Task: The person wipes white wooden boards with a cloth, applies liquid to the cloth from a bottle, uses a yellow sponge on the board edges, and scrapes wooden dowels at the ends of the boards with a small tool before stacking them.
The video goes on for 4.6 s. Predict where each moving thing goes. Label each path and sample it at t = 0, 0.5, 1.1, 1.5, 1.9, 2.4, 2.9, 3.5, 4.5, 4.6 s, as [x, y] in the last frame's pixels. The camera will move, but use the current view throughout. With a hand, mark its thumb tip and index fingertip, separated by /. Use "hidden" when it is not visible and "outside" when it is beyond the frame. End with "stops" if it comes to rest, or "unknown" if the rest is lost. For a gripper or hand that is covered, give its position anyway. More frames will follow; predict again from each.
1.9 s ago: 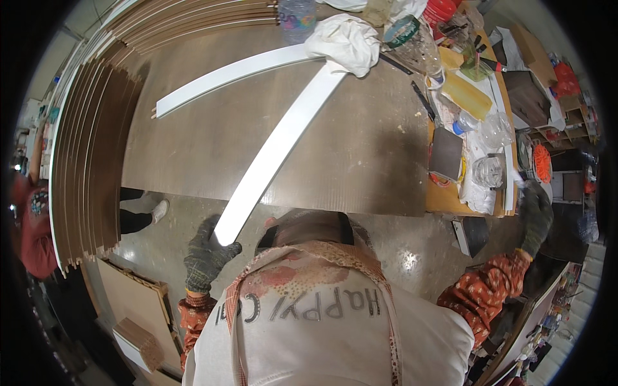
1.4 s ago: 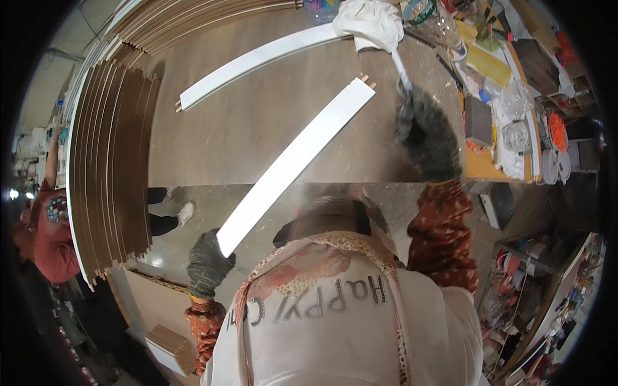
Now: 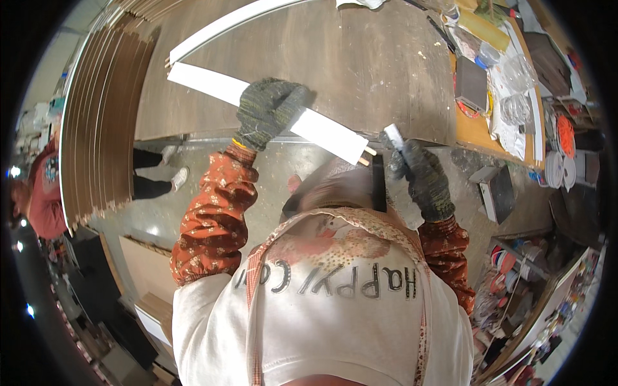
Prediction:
white board with dowels: [270, 106] [247, 131] [234, 130] [234, 99] [231, 84] [240, 95] stops
small flat scraper blade: [394, 136] [366, 153] [363, 155] [336, 169] [300, 169] [278, 161] [283, 161] [282, 172] [280, 180] [283, 184]
left hand: [302, 96]/[299, 88] [256, 115]/[210, 109] [278, 173]/[268, 166] [249, 143]/[242, 136] [230, 97]/[213, 88] [243, 83]/[215, 59] [242, 83]/[215, 62] [243, 84]/[219, 59] stops
right hand: [408, 150]/[395, 150] [384, 167]/[375, 149] [380, 169]/[369, 160] [356, 188]/[344, 172] [321, 185]/[309, 174] [298, 177]/[286, 162] [292, 177]/[285, 158] [295, 186]/[287, 165] [293, 190]/[288, 171] [296, 193]/[291, 174]

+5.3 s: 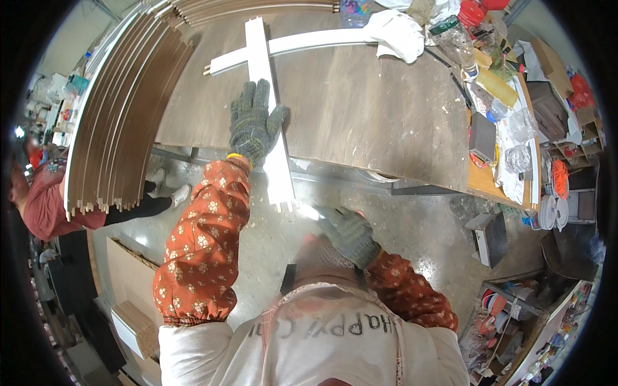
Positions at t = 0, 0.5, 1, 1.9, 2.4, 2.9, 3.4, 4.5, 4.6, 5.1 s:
white board with dowels: [267, 106] [262, 107] [273, 114] [346, 137] [349, 144] [357, 152] [362, 147] [337, 136] [338, 137] [341, 142]
small flat scraper blade: [309, 211] [378, 203] [417, 190] [414, 157] [359, 155] [339, 181] [390, 155] hidden hidden hidden
left hand: [281, 111]/[261, 83] [281, 111]/[258, 86] [258, 178]/[255, 153] [225, 197]/[220, 184] [230, 167]/[237, 160] [256, 191]/[263, 181] [254, 188]/[254, 171] [238, 230]/[239, 225] [243, 230]/[242, 225] [253, 231]/[248, 218]
right hand: [322, 229]/[317, 215] [386, 220]/[386, 206] [423, 208]/[423, 196] [420, 180]/[418, 166] [363, 174]/[363, 158] [340, 204]/[343, 186] [390, 177]/[394, 157] [521, 130]/[530, 115] [509, 101]/[519, 81] [484, 93]/[486, 68]

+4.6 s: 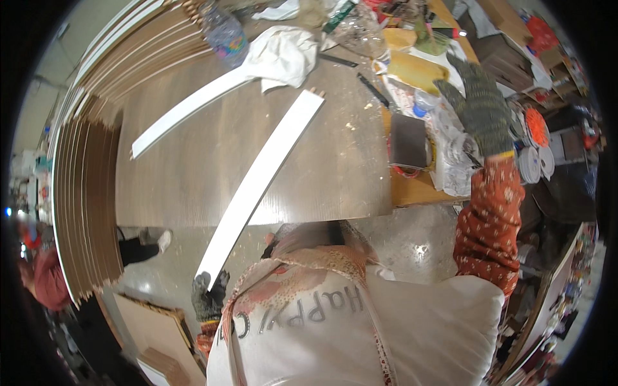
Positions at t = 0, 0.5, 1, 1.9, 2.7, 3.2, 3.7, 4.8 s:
white board with dowels: [256, 183] [258, 188] [250, 189] [234, 204] [239, 202] [233, 200] [231, 200] [216, 202]
dark gray sanding sponge: [408, 141] [408, 141] [408, 141] [267, 128] [258, 113] [266, 104] [205, 181] [212, 184]
left hand: [203, 285]/[202, 279] [208, 285]/[205, 272] [204, 279]/[205, 267] [194, 271]/[198, 262] [201, 270]/[203, 264] [197, 274]/[191, 265] [199, 270]/[197, 261] [179, 248]/[191, 240]
right hand: [435, 86]/[445, 56] [407, 80]/[408, 48] [409, 77]/[410, 49] [284, 138]/[269, 111] [267, 125]/[255, 113] [276, 120]/[263, 107] [225, 195]/[213, 181] [228, 187]/[211, 169]

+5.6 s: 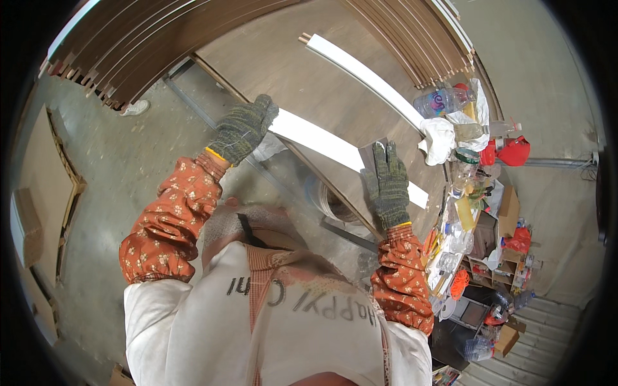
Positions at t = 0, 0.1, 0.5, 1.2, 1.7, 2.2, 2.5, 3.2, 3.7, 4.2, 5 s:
dark gray sanding sponge: [375, 162] [377, 164] [390, 170] [353, 154] [327, 131] [339, 137] [334, 124] [308, 100] [308, 87] [362, 121] [420, 168]
white wiping cloth: [437, 140] [437, 140] [437, 140] [437, 140] [437, 140] [437, 140] [437, 140] [437, 140] [437, 140] [437, 140] [527, 142]
left hand: [273, 110]/[263, 104] [275, 100]/[263, 94] [263, 94]/[262, 83] [296, 144]/[318, 121] [299, 143]/[314, 120] [291, 141]/[310, 117] [299, 148]/[311, 119] [305, 157]/[312, 134] [278, 154]/[296, 128] [269, 150]/[293, 118] [293, 140]/[312, 117]
right hand: [365, 171]/[379, 145] [366, 171]/[381, 147] [382, 179]/[391, 157] [356, 161]/[350, 145] [336, 156]/[330, 130] [345, 160]/[342, 136] [334, 141]/[332, 115] [311, 114]/[304, 89] [303, 103]/[301, 91] [435, 147]/[452, 136] [521, 168]/[533, 161]

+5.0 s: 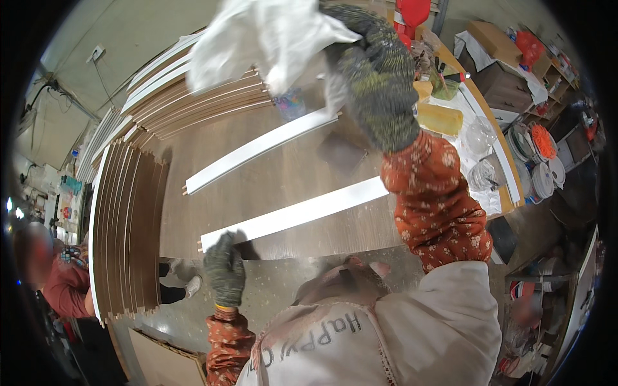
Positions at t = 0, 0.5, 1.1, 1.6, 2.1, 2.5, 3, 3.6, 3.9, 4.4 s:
white board with dowels: [301, 212] [301, 212] [298, 212] [286, 238] [284, 240] [276, 245] [295, 239] [295, 239] [304, 232] [307, 222]
white wiping cloth: [270, 41] [208, 282] [224, 270] [210, 267] [225, 266] [217, 259] [228, 248] [163, 255] [286, 226] [430, 185]
left hand: [234, 253]/[225, 231] [220, 270]/[205, 251] [227, 276]/[204, 262] [211, 267]/[196, 263] [233, 274]/[227, 254] [235, 266]/[205, 250] [242, 271]/[222, 244] [175, 272]/[163, 262] [239, 272]/[230, 246] [237, 281]/[239, 261]
right hand: [326, 49]/[325, 16] [247, 272]/[232, 256] [297, 235]/[284, 208] [294, 251]/[278, 231] [293, 251]/[280, 232] [279, 258]/[269, 227] [270, 234]/[266, 207] [231, 275]/[229, 223] [271, 250]/[267, 215] [420, 183]/[423, 170]

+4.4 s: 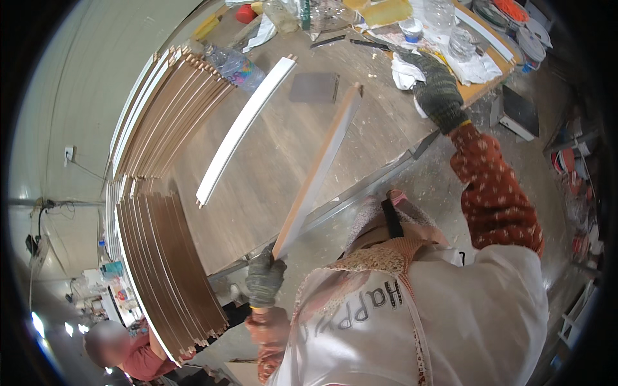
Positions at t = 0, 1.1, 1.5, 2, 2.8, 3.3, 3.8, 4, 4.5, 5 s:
white board with dowels: [318, 172] [258, 175] [196, 174] [301, 226] [280, 218] [298, 160] [299, 157] [297, 163] [296, 172] [297, 180]
dark gray sanding sponge: [314, 87] [314, 87] [314, 87] [314, 87] [303, 90] [285, 151] [296, 133] [295, 196] [285, 184] [281, 170]
white wiping cloth: [409, 73] [259, 99] [205, 182] [295, 213] [342, 50] stops
left hand: [283, 262]/[277, 243] [304, 277]/[296, 273] [301, 235]/[286, 223] [273, 277]/[250, 257] [312, 299]/[295, 297] [312, 246]/[289, 237] [317, 235]/[292, 227] [314, 238]/[285, 229] [315, 248]/[280, 248] [312, 251]/[269, 257]
right hand: [397, 76]/[392, 63] [261, 144]/[245, 122] [239, 201]/[214, 180] [318, 213]/[312, 203] [310, 108]/[286, 78] [294, 164]/[269, 149] [300, 151]/[289, 137] [308, 206]/[287, 204] [300, 206]/[283, 198] [289, 187]/[271, 185]

